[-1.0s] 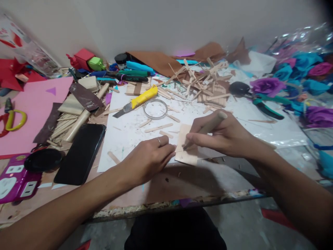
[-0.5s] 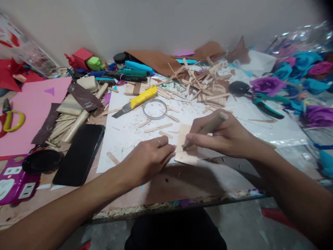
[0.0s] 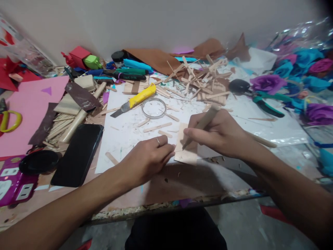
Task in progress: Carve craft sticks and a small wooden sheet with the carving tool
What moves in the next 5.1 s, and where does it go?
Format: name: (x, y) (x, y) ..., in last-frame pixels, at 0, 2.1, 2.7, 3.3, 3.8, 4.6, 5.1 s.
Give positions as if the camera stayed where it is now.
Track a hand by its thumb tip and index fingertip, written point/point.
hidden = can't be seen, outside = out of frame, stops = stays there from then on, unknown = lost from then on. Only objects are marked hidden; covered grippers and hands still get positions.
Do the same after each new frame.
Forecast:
wooden-handled flat carving chisel: (201, 125) (206, 138) (213, 126) (218, 120) (213, 126) (211, 125) (210, 134)
right hand: (186, 132)/(188, 143) (222, 129)/(211, 156) (255, 87)/(218, 140) (248, 84)/(229, 134) (244, 92)/(221, 140) (234, 94)/(218, 140) (248, 106)/(218, 149)

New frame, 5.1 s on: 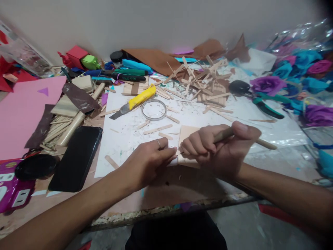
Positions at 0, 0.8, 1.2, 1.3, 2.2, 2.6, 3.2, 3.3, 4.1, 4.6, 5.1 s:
wooden-handled flat carving chisel: (214, 138) (214, 127) (193, 128) (193, 128) hidden hidden (210, 141) (211, 143) (205, 142) (189, 127) (187, 146)
wooden craft stick: (179, 151) (180, 149) (188, 148) (189, 148) (184, 141) (185, 141) (174, 138) (176, 138) (178, 142) (165, 130) (167, 133)
left hand: (172, 155)/(171, 161) (174, 156)/(173, 158) (173, 154)/(177, 156) (173, 154)/(177, 155) (178, 148)/(175, 157) (177, 148)/(175, 156) (168, 144)/(170, 139) (168, 145)/(170, 139) (174, 147)/(175, 144) (171, 137)/(162, 139) (171, 140)/(163, 142)
right hand: (254, 111)/(221, 153) (249, 92)/(219, 142) (196, 101)/(195, 103) (193, 105)/(194, 103) (188, 117)/(201, 130) (212, 106)/(202, 116) (188, 140)/(184, 136) (188, 141)/(185, 137) (184, 143)/(181, 135) (185, 136)/(176, 129) (177, 147)/(188, 156)

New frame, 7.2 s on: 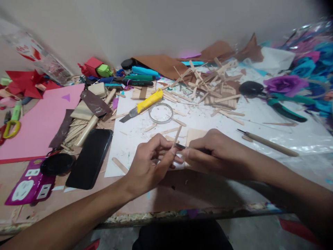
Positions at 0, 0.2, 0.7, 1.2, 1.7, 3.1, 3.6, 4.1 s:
wooden-handled flat carving chisel: (197, 150) (197, 150) (185, 148) (186, 147) (186, 144) (190, 150) (206, 132) (201, 139)
wooden craft stick: (176, 138) (176, 138) (177, 139) (179, 139) (177, 136) (181, 142) (177, 140) (184, 143)
left hand: (179, 151)/(173, 152) (178, 152)/(174, 153) (179, 152)/(175, 154) (179, 153)/(175, 155) (178, 148)/(178, 141) (184, 154)/(183, 151) (180, 144)/(174, 142) (187, 153)/(182, 152)
right hand: (183, 152)/(202, 165) (182, 153)/(201, 166) (182, 154)/(204, 166) (184, 154)/(206, 165) (185, 150)/(204, 163) (191, 156)/(212, 165) (193, 139)/(215, 149) (185, 154)/(189, 156)

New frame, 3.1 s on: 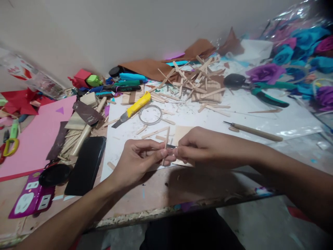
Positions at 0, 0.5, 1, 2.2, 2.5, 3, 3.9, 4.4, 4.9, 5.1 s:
wooden-handled flat carving chisel: (176, 147) (188, 128) (182, 136) (186, 135) (185, 136) (184, 141) (184, 142) (187, 141) (187, 147) (186, 149)
wooden craft stick: (166, 141) (163, 139) (167, 142) (166, 142) (162, 143) (162, 145) stops
left hand: (170, 152)/(169, 150) (165, 143)/(161, 142) (171, 150)/(167, 150) (174, 153)/(164, 144) (168, 146)/(160, 145) (163, 143)/(158, 147) (163, 143)/(159, 147) (163, 145)/(159, 148) (168, 147)/(163, 151) (167, 146)/(162, 151)
right hand: (178, 153)/(197, 160) (177, 137)/(198, 144) (170, 152)/(173, 153) (171, 151)/(170, 147) (168, 153)/(171, 150) (166, 152)/(171, 154) (167, 153)/(173, 157) (167, 153)/(172, 158) (169, 154)/(179, 165) (169, 153)/(179, 164)

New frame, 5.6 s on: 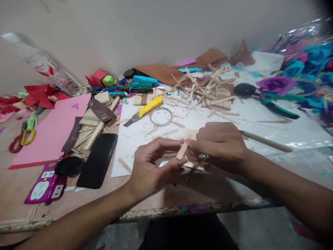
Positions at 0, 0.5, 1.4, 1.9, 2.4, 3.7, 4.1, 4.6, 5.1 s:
wooden-handled flat carving chisel: (202, 158) (196, 168) (209, 140) (201, 155) (203, 145) (187, 143) (184, 149) stops
wooden craft stick: (184, 149) (183, 146) (180, 142) (175, 146) (178, 151) (172, 137) (175, 139) stops
left hand: (186, 159)/(182, 146) (184, 150)/(182, 152) (178, 144)/(176, 147) (179, 144)/(174, 152) (181, 149)/(177, 155) (174, 145)/(171, 146) (177, 148)/(175, 147) (176, 152)/(177, 147) (177, 149)/(176, 148)
right hand: (191, 145)/(196, 154) (189, 146)/(197, 154) (186, 144)/(187, 140) (185, 155)/(189, 159) (184, 148)/(186, 152) (182, 146)/(196, 156) (182, 153)/(198, 166) (182, 155)/(201, 168) (182, 155)/(201, 170)

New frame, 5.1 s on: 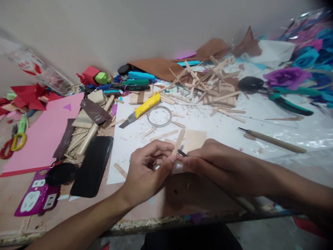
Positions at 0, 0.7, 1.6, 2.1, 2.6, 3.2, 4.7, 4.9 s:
wooden-handled flat carving chisel: (187, 156) (188, 157) (187, 155) (188, 153) (191, 158) (191, 157) (184, 149) (187, 151)
wooden craft stick: (177, 144) (178, 147) (179, 144) (178, 142) (183, 149) (183, 148) (176, 144) (179, 146)
left hand: (178, 155)/(176, 153) (175, 162)/(176, 157) (176, 163)/(180, 151) (178, 158)/(182, 147) (179, 164)/(187, 155) (183, 161)/(185, 157) (178, 157)/(182, 149) (179, 160)/(183, 155)
right hand: (183, 163)/(205, 179) (184, 162)/(209, 179) (184, 160)/(200, 179) (182, 164)/(195, 180) (184, 165)/(206, 180) (186, 163)/(212, 176) (181, 156)/(190, 168) (183, 159)/(194, 170)

